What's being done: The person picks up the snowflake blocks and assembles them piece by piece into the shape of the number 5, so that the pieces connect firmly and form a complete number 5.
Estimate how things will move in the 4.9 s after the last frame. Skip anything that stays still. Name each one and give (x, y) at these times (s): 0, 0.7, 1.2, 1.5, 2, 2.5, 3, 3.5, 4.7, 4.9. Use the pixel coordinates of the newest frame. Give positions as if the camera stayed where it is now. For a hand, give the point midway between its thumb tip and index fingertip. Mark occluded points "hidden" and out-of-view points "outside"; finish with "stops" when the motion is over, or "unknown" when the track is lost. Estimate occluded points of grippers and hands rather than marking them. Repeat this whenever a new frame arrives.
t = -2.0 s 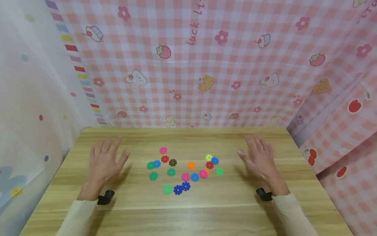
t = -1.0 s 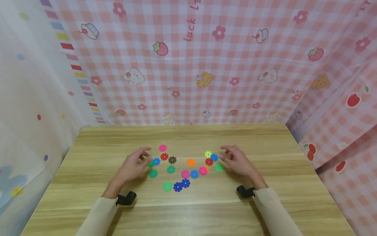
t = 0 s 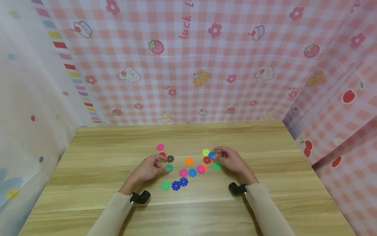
teal green snowflake block: (169, 168) (169, 168) (168, 168) (168, 168) (168, 168) (168, 164) (178, 159) (183, 157) (182, 159) (183, 160)
blue snowflake block: (211, 155) (212, 155) (212, 156) (213, 157) (213, 158) (213, 155) (202, 152) (195, 156) (189, 161) (191, 160)
left hand: (169, 164) (170, 166) (169, 166) (169, 166) (169, 166) (168, 163) (176, 156) (181, 153) (180, 157) (182, 159)
right hand: (212, 152) (210, 152) (210, 154) (211, 156) (211, 156) (210, 153) (201, 150) (195, 155) (189, 161) (191, 160)

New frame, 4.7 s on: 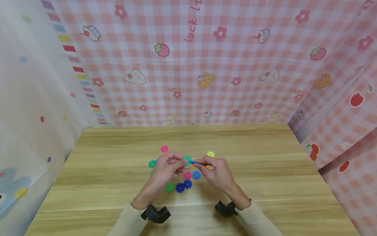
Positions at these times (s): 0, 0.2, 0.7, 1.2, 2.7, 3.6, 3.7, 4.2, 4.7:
light green snowflake block: (220, 169) (220, 169) (220, 169) (220, 169) (220, 171) (205, 166) stops
left hand: (184, 159) (186, 161) (189, 162) (187, 163) (186, 164) (189, 163) stops
right hand: (193, 163) (195, 162) (195, 163) (207, 157) (217, 170) (204, 162) stops

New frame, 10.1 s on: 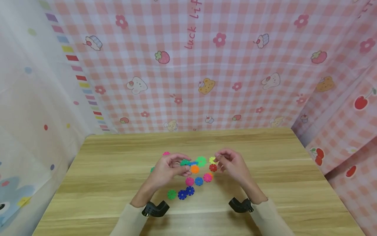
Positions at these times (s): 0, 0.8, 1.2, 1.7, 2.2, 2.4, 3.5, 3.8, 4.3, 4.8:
teal green snowflake block: (186, 163) (184, 164) (183, 166) (185, 167) (182, 165) (182, 166) (182, 169) (181, 170) (176, 167) (175, 168)
blue snowflake block: (194, 163) (192, 162) (191, 164) (193, 166) (189, 164) (190, 164) (189, 170) (188, 171) (183, 167) (182, 168)
light green snowflake block: (201, 161) (199, 160) (198, 160) (199, 163) (197, 163) (197, 163) (197, 169) (196, 169) (190, 165) (189, 165)
red snowflake block: (213, 168) (213, 168) (215, 166) (210, 160) (207, 161) (207, 162) (204, 170) (202, 169) (198, 166) (196, 165)
right hand: (213, 155) (211, 166) (211, 166) (208, 159) (206, 161) (205, 162) (203, 169) (202, 169) (211, 157) (211, 155)

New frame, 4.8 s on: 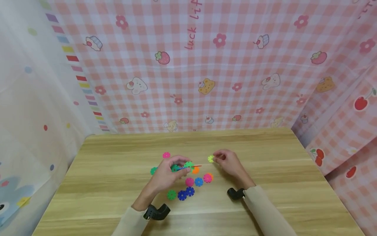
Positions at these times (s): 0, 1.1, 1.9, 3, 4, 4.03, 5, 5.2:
yellow snowflake block: (211, 159) (211, 162) (206, 165) (204, 167) (205, 161) (205, 161) stops
right hand: (211, 156) (210, 158) (207, 160) (204, 163) (205, 156) stops

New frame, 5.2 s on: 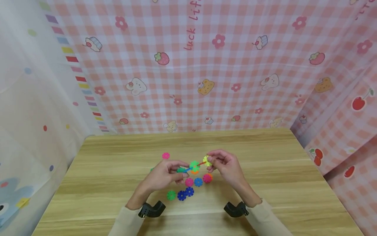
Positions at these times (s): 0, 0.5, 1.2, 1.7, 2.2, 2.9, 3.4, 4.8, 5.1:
teal green snowflake block: (181, 171) (184, 175) (187, 178) (183, 172) (184, 169) (187, 167) (188, 168) (187, 169) (185, 168)
blue snowflake block: (188, 170) (190, 172) (191, 175) (186, 165) (186, 162) (188, 159) (189, 160) (189, 160) (186, 159)
light green snowflake block: (195, 166) (195, 167) (195, 169) (188, 158) (188, 155) (189, 151) (190, 153) (189, 152) (187, 151)
red snowflake block: (201, 163) (201, 163) (200, 163) (191, 151) (190, 148) (190, 144) (191, 146) (191, 145) (188, 144)
yellow snowflake block: (207, 161) (207, 160) (204, 157) (195, 145) (192, 141) (191, 137) (192, 138) (192, 137) (189, 136)
pink snowflake block: (207, 178) (207, 178) (207, 178) (207, 178) (208, 176) (199, 166) (198, 169) (196, 168) (193, 168)
left hand: (188, 169) (190, 171) (191, 173) (186, 164) (184, 161) (186, 159) (188, 160) (186, 159) (184, 160)
right hand: (206, 155) (206, 154) (205, 152) (205, 172) (205, 174) (198, 166) (195, 167) (196, 165) (204, 161)

